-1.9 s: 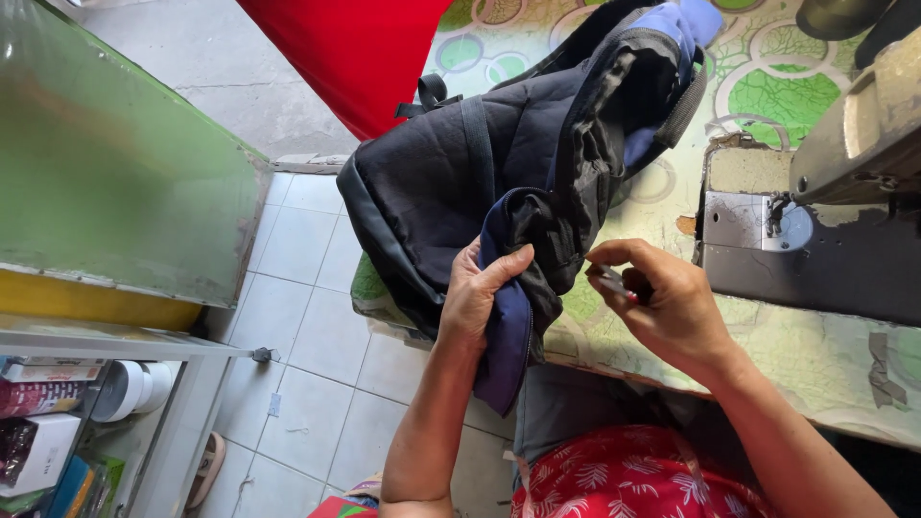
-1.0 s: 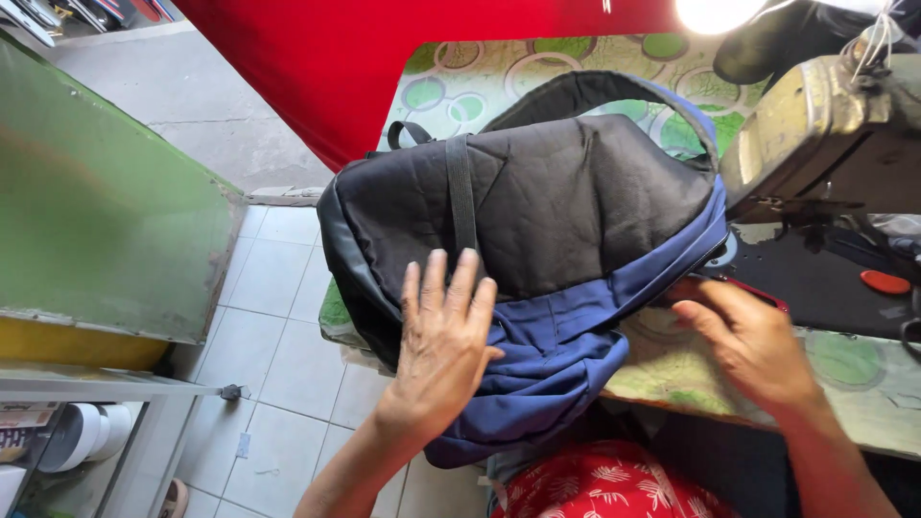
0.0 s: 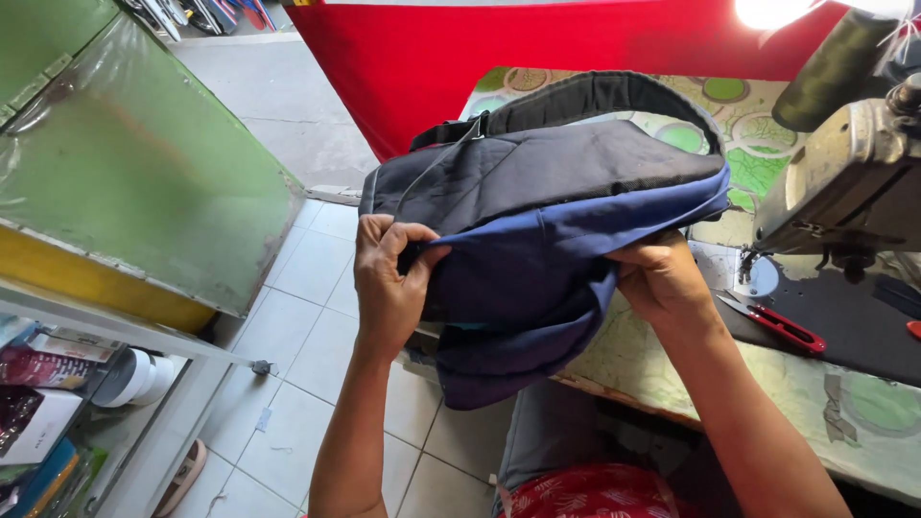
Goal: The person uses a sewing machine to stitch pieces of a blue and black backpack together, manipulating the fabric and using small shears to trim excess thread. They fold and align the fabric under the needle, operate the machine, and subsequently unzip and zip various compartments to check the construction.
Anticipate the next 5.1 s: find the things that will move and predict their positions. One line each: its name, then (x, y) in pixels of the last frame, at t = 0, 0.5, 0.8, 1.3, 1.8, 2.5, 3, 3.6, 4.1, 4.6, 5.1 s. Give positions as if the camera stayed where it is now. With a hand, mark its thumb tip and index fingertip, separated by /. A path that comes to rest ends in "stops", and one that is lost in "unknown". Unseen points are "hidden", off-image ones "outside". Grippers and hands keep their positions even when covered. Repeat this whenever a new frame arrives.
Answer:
blue and black backpack: (532, 237) (516, 235) (515, 252) (511, 243) (507, 235) (506, 241) (510, 242) (510, 252) (507, 257) (506, 258) (503, 249)
red thread snips: (773, 322) (773, 322) (773, 322) (773, 322) (773, 322) (773, 322) (745, 325) (574, 323) (562, 332) (555, 312) (562, 304)
left hand: (444, 243)/(432, 239) (458, 163)/(402, 175) (538, 158)/(508, 138) (490, 207)/(467, 209) (509, 308)/(498, 283) (488, 340)/(501, 335) (504, 363)/(505, 333) (515, 354)/(499, 356) (513, 358)/(500, 357) (511, 356)/(499, 354) (534, 328)/(517, 321)
right hand: (603, 250)/(604, 213) (569, 272)/(562, 232) (568, 302)/(566, 296) (574, 338)/(573, 333) (580, 358)/(601, 367) (581, 363)/(554, 340) (741, 321)/(731, 310) (552, 329)/(559, 323) (539, 340)/(545, 338) (539, 315)/(554, 323) (549, 308)/(558, 314)

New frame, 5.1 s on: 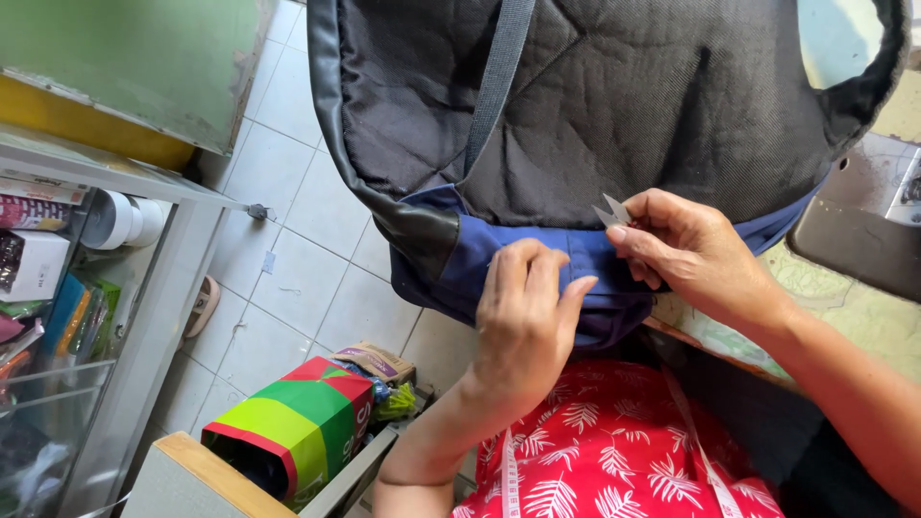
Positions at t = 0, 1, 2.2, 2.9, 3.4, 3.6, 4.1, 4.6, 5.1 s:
blue and black backpack: (568, 155) (594, 151) (583, 145) (591, 134) (577, 159) (459, 196) (345, 98) (606, 134) (564, 105)
red thread snips: (629, 226) (615, 258) (789, 282) (867, 285) outside stops
left hand: (592, 277)/(567, 264) (560, 251)/(559, 266) (573, 269)/(569, 260) (428, 299)/(420, 296) (388, 191)/(369, 184) (101, 51)/(48, 51) unknown
right hand: (610, 232)/(621, 242) (587, 264)/(598, 249) (759, 287)/(763, 269) (840, 292)/(861, 261) (763, 207)/(766, 203) (703, 300)/(687, 226) (550, 314)/(535, 330) (770, 308)/(776, 249) (737, 172)/(715, 152)

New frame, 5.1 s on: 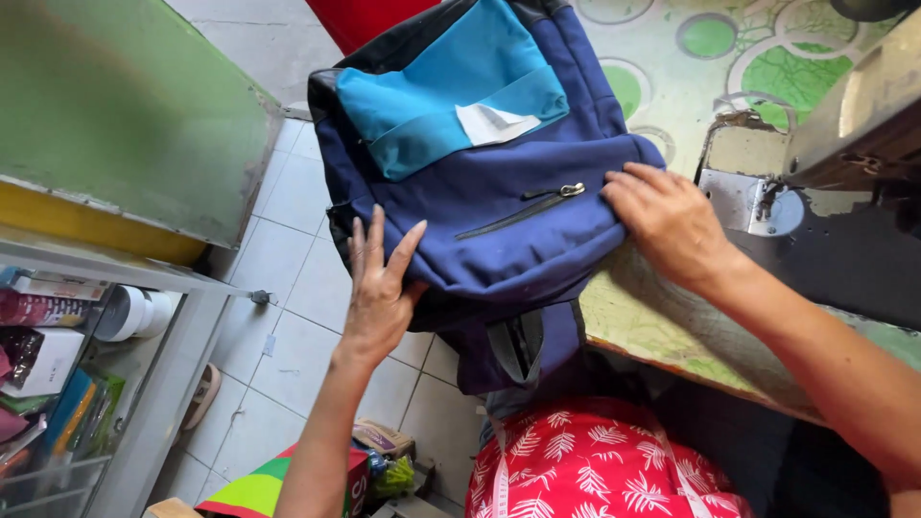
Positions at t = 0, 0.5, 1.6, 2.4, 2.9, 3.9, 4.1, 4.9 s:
blue and black backpack: (482, 165) (490, 158) (479, 168) (488, 172) (503, 156) (491, 155) (488, 141) (460, 128)
left hand: (427, 283)/(423, 227) (399, 239)/(369, 193) (356, 270)/(341, 259) (386, 293)/(339, 267) (461, 298)/(476, 291) (368, 193)/(360, 165) (368, 184)/(365, 187) (258, 110)/(260, 123)
right hand: (625, 202)/(606, 190) (659, 197)/(636, 149) (545, 220)/(532, 191) (621, 277)/(603, 220) (602, 196)/(592, 190) (492, 325)/(495, 322) (587, 241)/(555, 243) (636, 72)/(616, 60)

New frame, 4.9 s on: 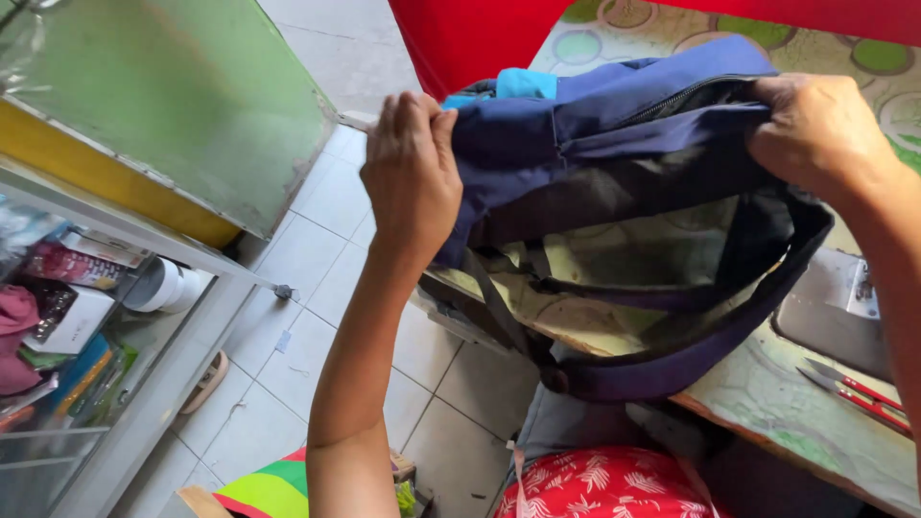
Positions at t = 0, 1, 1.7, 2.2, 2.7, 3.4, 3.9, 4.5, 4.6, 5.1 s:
blue and black backpack: (604, 158) (601, 188) (591, 197) (588, 204) (587, 202) (578, 209) (579, 212) (594, 192) (591, 189) (582, 191)
left hand: (446, 110)/(437, 123) (515, 247)/(513, 234) (588, 308)/(570, 305) (584, 291)/(579, 296) (578, 293)/(567, 268) (562, 318)/(556, 322) (559, 285)/(506, 265) (570, 192)/(568, 198) (569, 195)/(565, 200) (568, 244)/(585, 225)
right hand: (776, 134)/(749, 120) (646, 249)/(670, 249) (645, 261)/(620, 226) (652, 263)/(657, 253) (649, 253)/(645, 241) (610, 300)/(624, 293) (598, 284)/(617, 269) (630, 231)/(650, 222) (629, 229)/(646, 223) (623, 250)/(620, 239)

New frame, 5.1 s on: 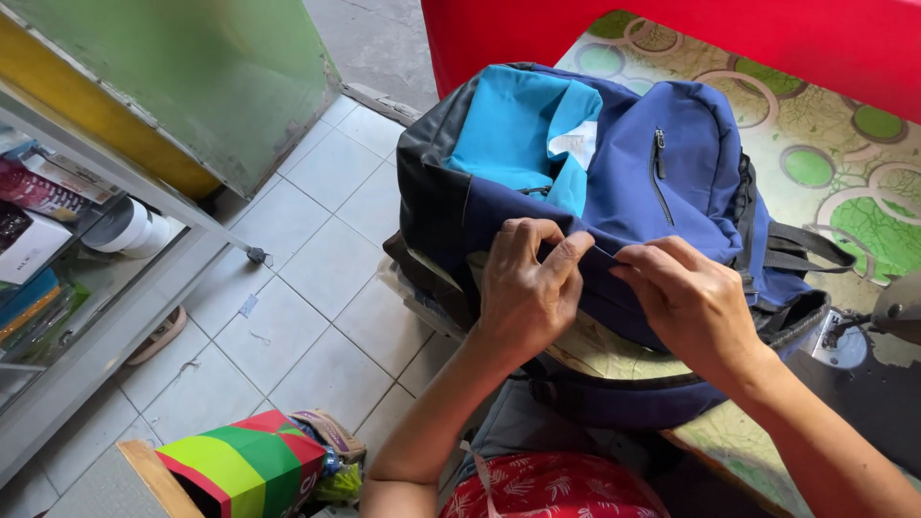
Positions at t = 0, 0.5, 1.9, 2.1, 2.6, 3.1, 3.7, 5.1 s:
blue and black backpack: (590, 201) (603, 196) (615, 212) (602, 216) (569, 225) (572, 235) (578, 248) (616, 237)
left hand: (568, 252)/(588, 236) (588, 276)/(576, 274) (687, 300)/(691, 307) (660, 320)/(663, 326) (730, 197)/(695, 182) (691, 108)/(692, 101) (695, 118)/(699, 113) (757, 104)/(768, 114)
right hand: (620, 267)/(619, 256) (655, 317)/(654, 299) (783, 250)/(782, 224) (750, 183)/(774, 163) (729, 192)/(751, 168) (722, 200)/(725, 191) (673, 141)/(659, 132) (817, 137)/(798, 135)

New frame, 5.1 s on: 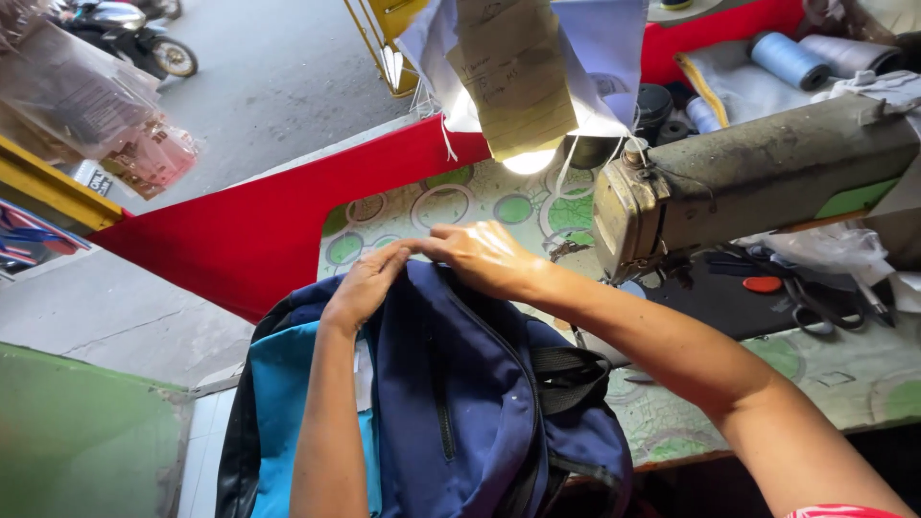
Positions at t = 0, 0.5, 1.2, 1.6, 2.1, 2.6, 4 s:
blue and black backpack: (410, 400) (403, 390) (392, 408) (384, 418) (394, 426) (403, 415) (378, 398)
left hand: (415, 248)/(430, 243) (400, 245)/(403, 239) (420, 259)/(423, 258) (497, 405)/(467, 401) (489, 421)/(485, 429) (502, 292)/(504, 293) (460, 257)/(464, 259)
right hand: (446, 256)/(438, 260) (461, 251)/(460, 258) (523, 377)/(511, 380) (530, 359)/(531, 361) (541, 364)/(532, 363) (532, 345)/(531, 343) (481, 471)/(478, 455)

